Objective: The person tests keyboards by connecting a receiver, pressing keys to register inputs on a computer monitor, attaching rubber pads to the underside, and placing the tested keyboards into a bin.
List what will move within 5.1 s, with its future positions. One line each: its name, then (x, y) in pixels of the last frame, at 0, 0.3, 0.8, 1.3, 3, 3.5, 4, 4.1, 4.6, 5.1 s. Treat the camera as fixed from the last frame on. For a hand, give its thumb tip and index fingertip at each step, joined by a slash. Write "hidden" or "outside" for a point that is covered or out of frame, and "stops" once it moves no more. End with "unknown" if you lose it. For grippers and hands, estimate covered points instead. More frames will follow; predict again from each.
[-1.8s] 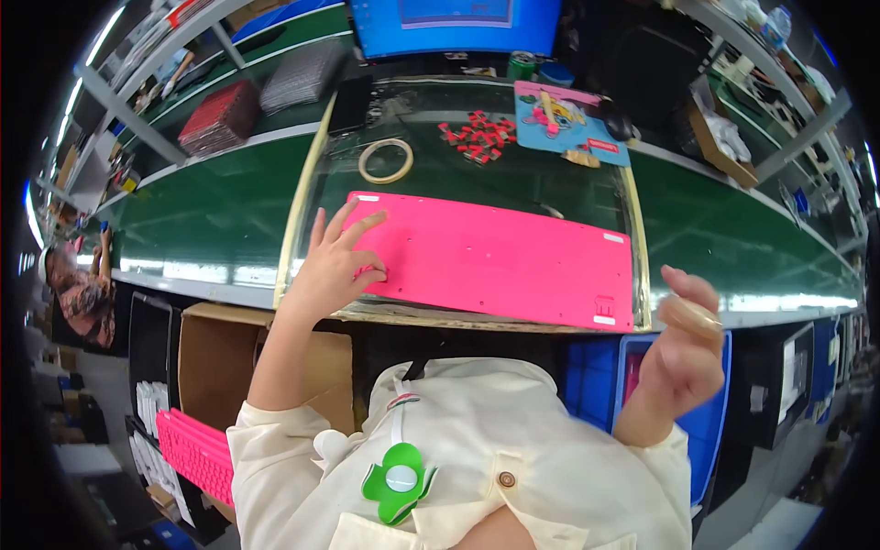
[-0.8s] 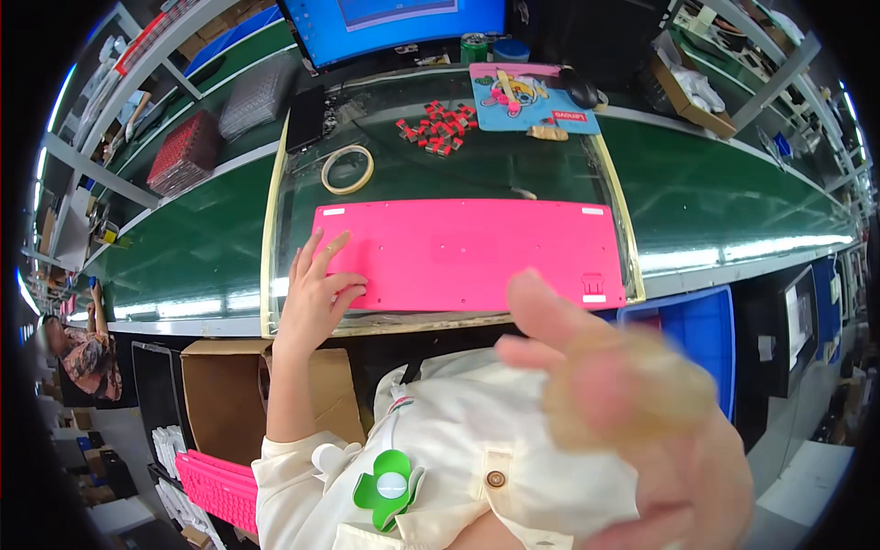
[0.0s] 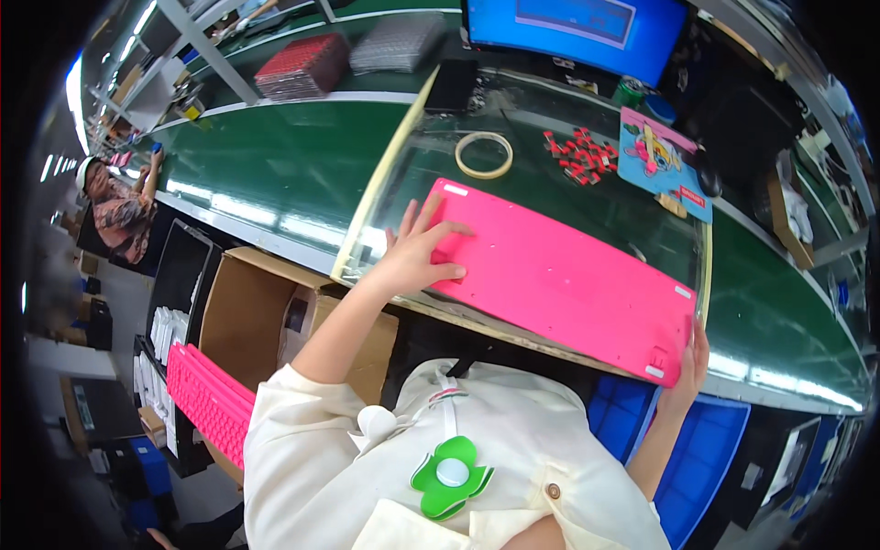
pink keyboard: (561, 282) (392, 238) (303, 169) (284, 169) stops
pink keyboard: hidden (663, 445) (663, 445) (642, 451) (701, 444) (722, 428) (697, 374) (648, 363) (688, 370) (564, 313)
left hand: (454, 277)/(460, 234) (319, 239)/(300, 234) (291, 177)/(301, 185) (567, 296)/(579, 301) unknown
right hand: (684, 345)/(692, 321) (569, 340)/(576, 304) (687, 423)/(693, 413) (624, 448)/(623, 445) (677, 464)/(682, 448) (723, 452)/(729, 425) (765, 389)/(770, 371) (756, 324)/(756, 306) (744, 372)/(754, 334) (735, 330)/(737, 309)

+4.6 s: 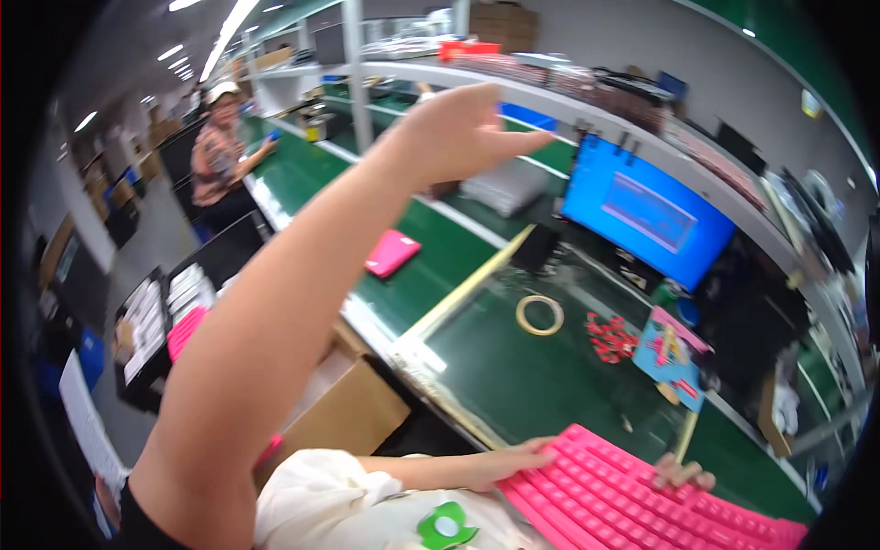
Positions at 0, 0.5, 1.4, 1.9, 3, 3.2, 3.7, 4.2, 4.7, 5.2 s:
pink keyboard: (639, 506) (550, 453) (553, 430) (553, 430) (541, 425) (537, 426) (541, 431) (536, 431) (536, 435) (525, 466)
black keyboard: hidden (640, 87) (659, 93) outside hidden hidden hidden hidden hidden hidden
left hand: (467, 393)/(467, 359) (446, 378)/(454, 360) (641, 85)/(646, 95) (486, 116)/(505, 92) (471, 365)/(466, 336) (478, 349)/(469, 329) (478, 351)/(475, 328) (486, 345)/(482, 328) (486, 345)/(478, 327) (386, 355)/(398, 381)
right hand: (688, 516)/(702, 486) (691, 495)/(698, 480) (642, 498)/(645, 493) (650, 492)/(650, 489) (632, 484)/(642, 469) (629, 490)/(640, 473) (636, 464)/(656, 446) (621, 366)/(630, 355) (651, 469)/(662, 469) (662, 547)/(628, 538)

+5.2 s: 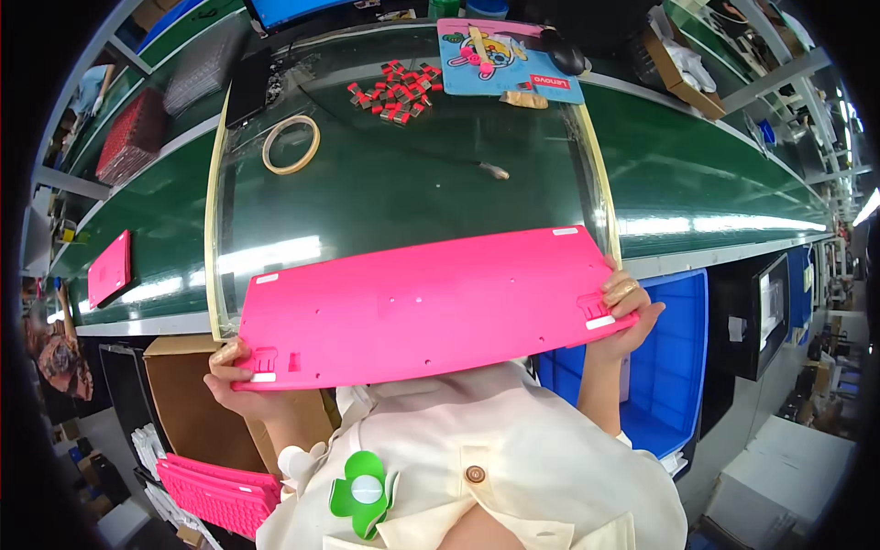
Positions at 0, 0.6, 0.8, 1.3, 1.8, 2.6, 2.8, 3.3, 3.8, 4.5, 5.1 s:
pink keyboard: (429, 308) (412, 294) (403, 288) (400, 276) (289, 299) (287, 316) (287, 323) (290, 304) (297, 339) (269, 290) (415, 250)
left hand: (213, 365)/(242, 372) (195, 329)/(225, 339) (177, 316)/(211, 321) (157, 314)/(201, 289) (136, 281)/(153, 286) (189, 269)/(185, 286) (191, 270)/(184, 291) (189, 257)/(184, 284) (194, 275)/(185, 296) (161, 322)/(159, 310) (264, 303)/(242, 278)
right hand: (664, 304)/(613, 313) (665, 268)/(625, 298) (662, 232)/(629, 269) (659, 207)/(634, 245) (395, 208)/(398, 175) (225, 401)/(223, 401) (215, 393)/(206, 394) (231, 397)/(231, 395) (229, 405)/(229, 402) (386, 286)/(385, 243) (584, 247)/(585, 235)

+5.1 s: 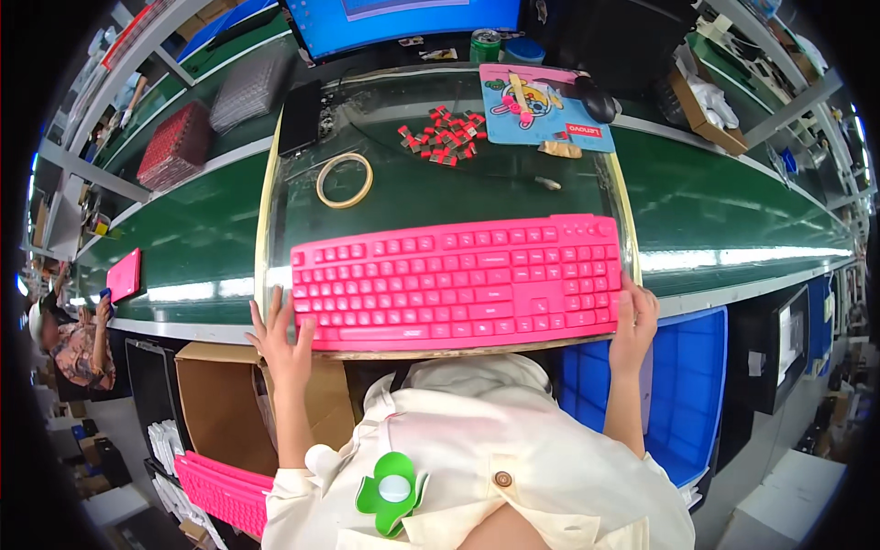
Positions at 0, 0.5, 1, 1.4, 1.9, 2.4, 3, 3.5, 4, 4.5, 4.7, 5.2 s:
pink keyboard: (457, 285) (446, 283) (440, 283) (439, 277) (442, 283) (442, 284) (440, 284) (458, 276) stops
small red USB receiver: hidden hidden hidden hidden (568, 194) (563, 193) (580, 179) (575, 187) (558, 201) (557, 209) stops
black USB extension cable: (547, 183) (547, 183) (547, 183) (547, 183) (547, 183) (547, 183) (547, 183) (557, 183) (546, 200) stops
left hand: (309, 321)/(289, 297) (318, 321)/(290, 263) (302, 260)/(290, 242) (311, 285)/(284, 250) (307, 293)/(285, 264) (299, 291)/(283, 261) (292, 290)/(285, 266) (535, 193)/(549, 174) (528, 199)/(532, 193) (331, 300)/(307, 257) (341, 344)/(306, 302) (338, 340)/(321, 326)
right hand: (612, 290)/(613, 278) (596, 259)/(595, 255) (592, 259)/(593, 252) (478, 149)/(480, 145) (563, 206)/(555, 186) (552, 206)/(539, 183) (572, 188)/(571, 175) (569, 197)/(568, 192) (552, 209)/(549, 205) (575, 200)/(570, 194) (575, 199)/(570, 191) (405, 339)/(391, 316)

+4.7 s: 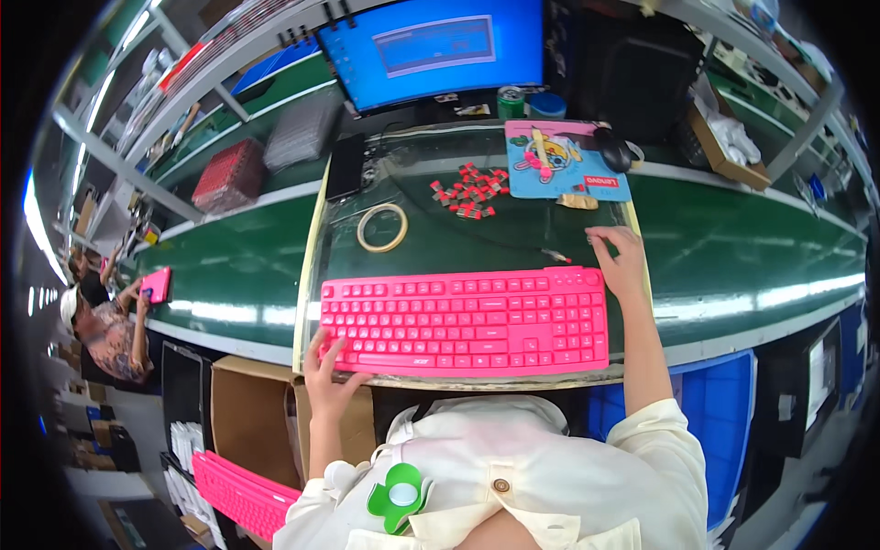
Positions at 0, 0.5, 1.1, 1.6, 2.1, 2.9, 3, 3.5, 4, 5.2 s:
left hand: (369, 372)/(340, 331) (365, 368)/(351, 353) (357, 362)/(346, 342) (544, 355)/(550, 316) (373, 328)/(365, 302) (387, 362)/(368, 305) (443, 365)/(443, 304) (450, 366)/(471, 359) (350, 347)/(349, 324) (362, 303)/(366, 272)
right hand: (589, 248)/(584, 240) (426, 372)/(414, 350) (370, 353)/(354, 333) (584, 290)/(587, 258) (403, 326)/(390, 293) (398, 363)/(378, 341) (476, 357)/(460, 335) (522, 348)/(512, 315) (595, 325)/(597, 295) (498, 367)/(494, 351)

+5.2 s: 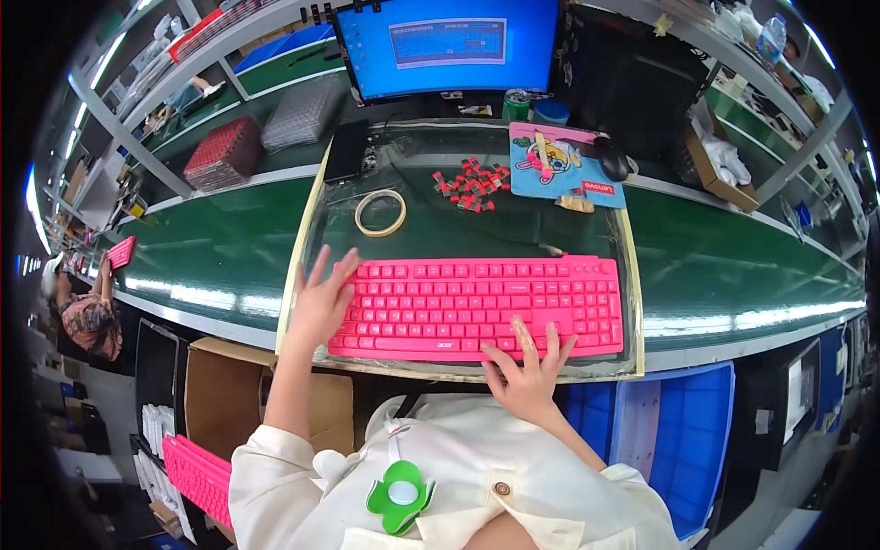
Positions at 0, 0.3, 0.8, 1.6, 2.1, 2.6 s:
left hand: (352, 287)/(360, 255) (473, 284)/(482, 255) (424, 288)/(425, 253) (353, 323)/(337, 296) (359, 323)/(343, 296) (359, 323)/(345, 299)
right hand: (488, 361)/(485, 343) (488, 359)/(485, 342) (533, 344)/(535, 325) (571, 288)/(585, 268) (593, 276)/(603, 271) (602, 265)/(610, 264)

